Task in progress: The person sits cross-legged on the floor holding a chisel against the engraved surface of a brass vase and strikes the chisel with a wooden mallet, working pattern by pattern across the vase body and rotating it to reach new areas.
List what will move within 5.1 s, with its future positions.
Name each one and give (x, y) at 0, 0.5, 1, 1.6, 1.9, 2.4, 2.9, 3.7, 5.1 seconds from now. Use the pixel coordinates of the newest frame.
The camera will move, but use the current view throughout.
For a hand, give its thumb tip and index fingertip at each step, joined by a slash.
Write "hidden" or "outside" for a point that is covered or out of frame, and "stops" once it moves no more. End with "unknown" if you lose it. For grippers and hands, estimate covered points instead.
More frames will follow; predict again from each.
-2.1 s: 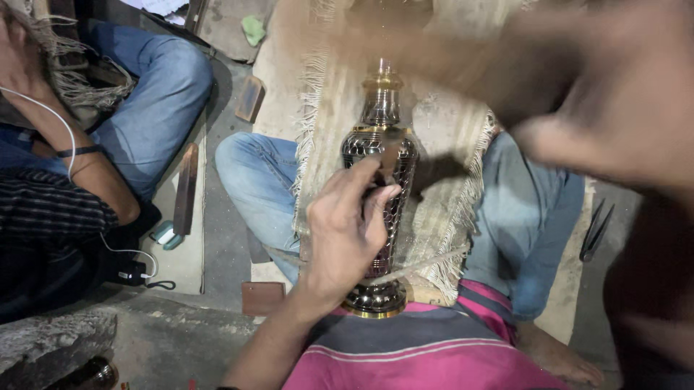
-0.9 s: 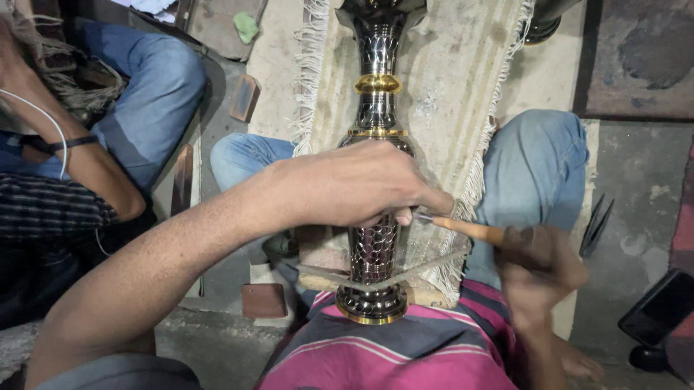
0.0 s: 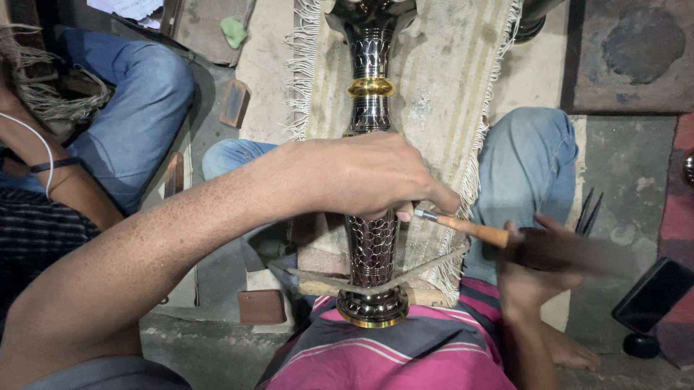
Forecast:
wooden-handled chisel: (461, 225) (457, 216) (403, 161) (343, 168) (355, 171) (411, 144) (449, 173) (459, 192) (389, 145)
wooden mallet stick: (569, 253) (604, 244) (594, 136) (414, 83) (367, 122) (605, 50) (531, 155) (565, 193) (480, 93)
left hand: (410, 207)/(447, 204) (399, 191)/(439, 193) (384, 194)/(386, 157) (369, 185)/(354, 173) (373, 182)/(358, 185) (385, 188)/(392, 149) (401, 196)/(425, 170) (398, 200)/(434, 181) (371, 185)/(371, 155)
right hand: (511, 225)/(547, 220) (518, 227)/(545, 221) (526, 185)/(552, 169) (480, 123)/(492, 88) (495, 114)/(455, 66) (514, 119)/(534, 97) (521, 191)/(544, 190) (505, 223)/(524, 206) (554, 142)/(546, 93)

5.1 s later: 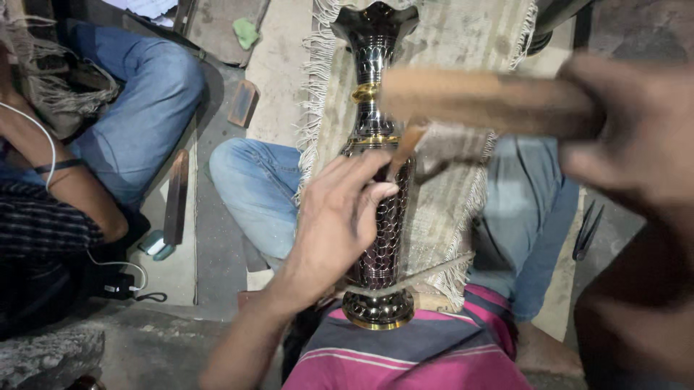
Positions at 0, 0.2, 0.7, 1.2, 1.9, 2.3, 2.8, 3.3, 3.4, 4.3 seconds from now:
wooden-handled chisel: (404, 149) (389, 159) (342, 156) (353, 169) (422, 139) (438, 150) (436, 139) (463, 185) (465, 187) (347, 147)
wooden mallet stick: (493, 103) (441, 103) (500, 80) (343, 128) (567, 56) (582, 111) (554, 135) (589, 171) (628, 202) (365, 78)
left hand: (385, 188)/(386, 158) (384, 192)/(383, 168) (372, 179)/(354, 159) (374, 180)/(352, 169) (394, 184)/(399, 144) (409, 189)/(414, 157) (403, 180)/(416, 135) (410, 195)/(443, 172) (407, 188)/(445, 175) (366, 179)/(354, 161)
right hand: (565, 153)/(558, 105) (548, 138)/(548, 97) (456, 148)/(472, 132) (456, 124)/(411, 46) (553, 124)/(539, 77) (553, 150)/(575, 135) (525, 186)/(554, 164) (565, 193)/(582, 187) (552, 193)/(574, 190) (480, 82)/(453, 11)

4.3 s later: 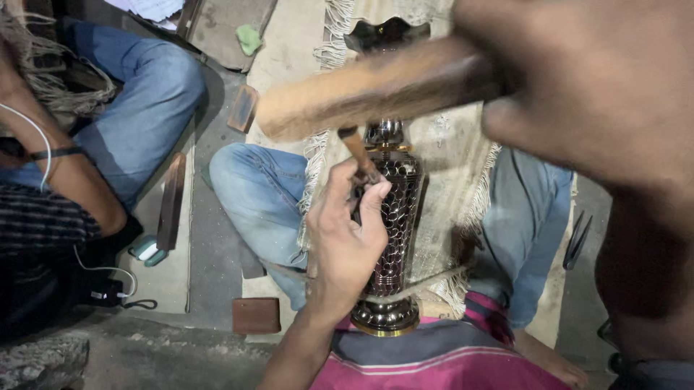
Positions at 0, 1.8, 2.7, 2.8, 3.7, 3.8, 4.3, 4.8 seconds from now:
wooden-handled chisel: (360, 155) (403, 143) (390, 124) (414, 128) (439, 151) (412, 140) (358, 148) (339, 146)
wooden mallet stick: (385, 89) (423, 80) (534, 83) (576, 71) (531, 93) (466, 86) (299, 93) (317, 83)
left hand: (377, 186)/(367, 168) (395, 175)/(389, 147) (392, 169)/(387, 133) (400, 173)/(394, 126) (406, 183)/(416, 150) (394, 173)/(394, 143) (378, 177)/(367, 168) (378, 174)/(354, 158)
right hand: (496, 96)/(475, 29) (538, 80)/(504, 13) (571, 140)/(589, 123) (563, 143)/(587, 119) (547, 124)/(569, 94) (544, 116)/(561, 86) (425, 70)/(393, 9) (459, 75)/(419, 29)

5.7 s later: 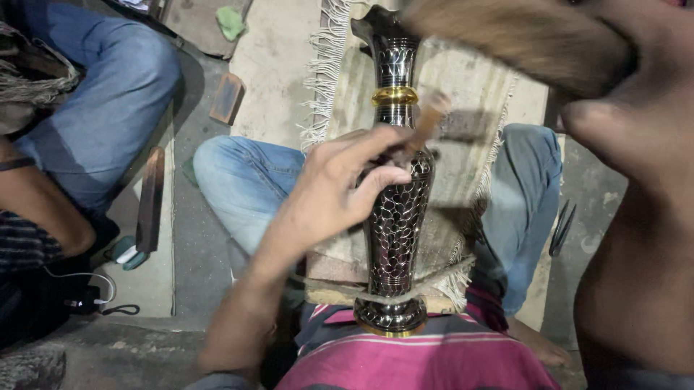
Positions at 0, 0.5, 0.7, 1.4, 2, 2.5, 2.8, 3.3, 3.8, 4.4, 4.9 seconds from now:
wooden-handled chisel: (423, 128) (440, 160) (410, 137) (336, 145) (319, 178) (371, 202) (366, 199) (390, 186) (420, 181) (480, 203) (422, 192)
wooden mallet stick: (520, 38) (523, 102) (468, 66) (254, 57) (517, 66) (517, 135) (461, 136) (435, 72) (484, 125) (525, 190) (548, 170)
left hand: (407, 169)/(408, 130) (405, 183)/(421, 148) (396, 172)/(396, 139) (375, 175)/(361, 161) (368, 200)/(348, 178) (396, 215)/(380, 207) (393, 216)/(378, 204) (405, 211)/(394, 195) (415, 215)/(411, 187) (428, 224)/(460, 200) (415, 219)/(418, 187)
right hand: (561, 109)/(550, 37) (564, 139)/(574, 64) (562, 113)/(551, 52) (429, 57)/(405, 3) (469, 142)/(496, 72) (490, 175)/(517, 135) (558, 164)/(570, 71) (543, 145)/(551, 88) (542, 143)/(561, 101) (526, 190)/(547, 190) (510, 199)/(531, 185)

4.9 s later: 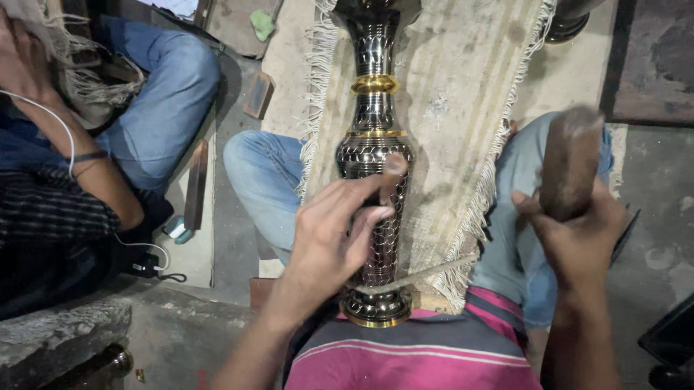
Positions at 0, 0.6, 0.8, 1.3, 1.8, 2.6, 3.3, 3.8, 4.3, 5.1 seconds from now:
wooden-handled chisel: (390, 181) (387, 178) (364, 189) (286, 180) (358, 185) (290, 63) (374, 151) (349, 148) (399, 129) (473, 149)
wooden mallet stick: (570, 165) (533, 62) (364, 109) (482, 151) (514, 122) (435, 79) (495, 77) (287, 45) (429, 63) (668, 120)
left hand: (384, 208)/(384, 176) (382, 207)/(377, 179) (374, 208)/(366, 193) (331, 198)/(317, 185) (375, 208)/(358, 184) (325, 72)/(311, 62) (390, 167)/(371, 143) (378, 163)/(358, 155) (394, 163)/(384, 135) (415, 175)/(442, 147)
right hand: (523, 196)/(551, 181) (503, 141)/(490, 95) (470, 137)/(465, 83) (457, 181)/(468, 151) (442, 178)/(465, 160) (413, 167)/(433, 134) (454, 149)/(478, 130) (505, 97)/outside (573, 81)/outside (601, 143)/(661, 105)

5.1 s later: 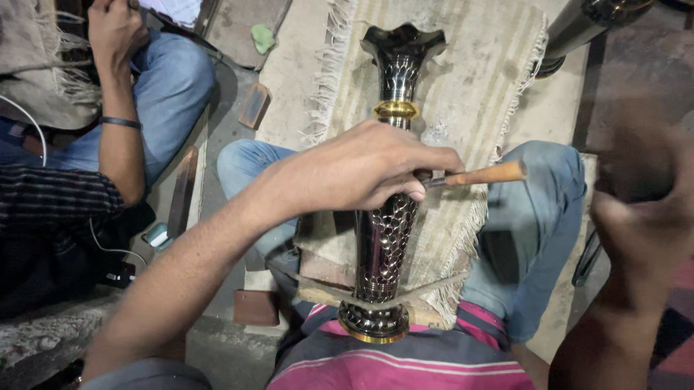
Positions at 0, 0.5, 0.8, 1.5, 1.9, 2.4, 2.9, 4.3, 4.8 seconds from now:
wooden-handled chisel: (477, 175) (458, 163) (386, 157) (351, 186) (352, 192) (480, 194) (476, 238) (369, 165) (338, 174)
wooden mallet stick: (640, 157) (544, 110) (494, 33) (348, 145) (354, 154) (600, 196) (573, 268) (390, 106) (382, 123)
left hand: (421, 196)/(448, 172) (417, 194)/(437, 158) (389, 184)/(381, 164) (384, 194)/(369, 190) (383, 199)/(366, 184) (415, 202)/(452, 184) (434, 215)/(480, 219) (378, 186)/(370, 176) (377, 190)/(359, 184)
right hand: (582, 174)/(634, 144) (545, 160)/(574, 110) (543, 116)/(532, 72) (467, 116)/(434, 57) (458, 122)/(441, 56) (469, 211)/(484, 201) (545, 233)/(584, 238) (522, 119)/(499, 73) (505, 142)/(485, 79)

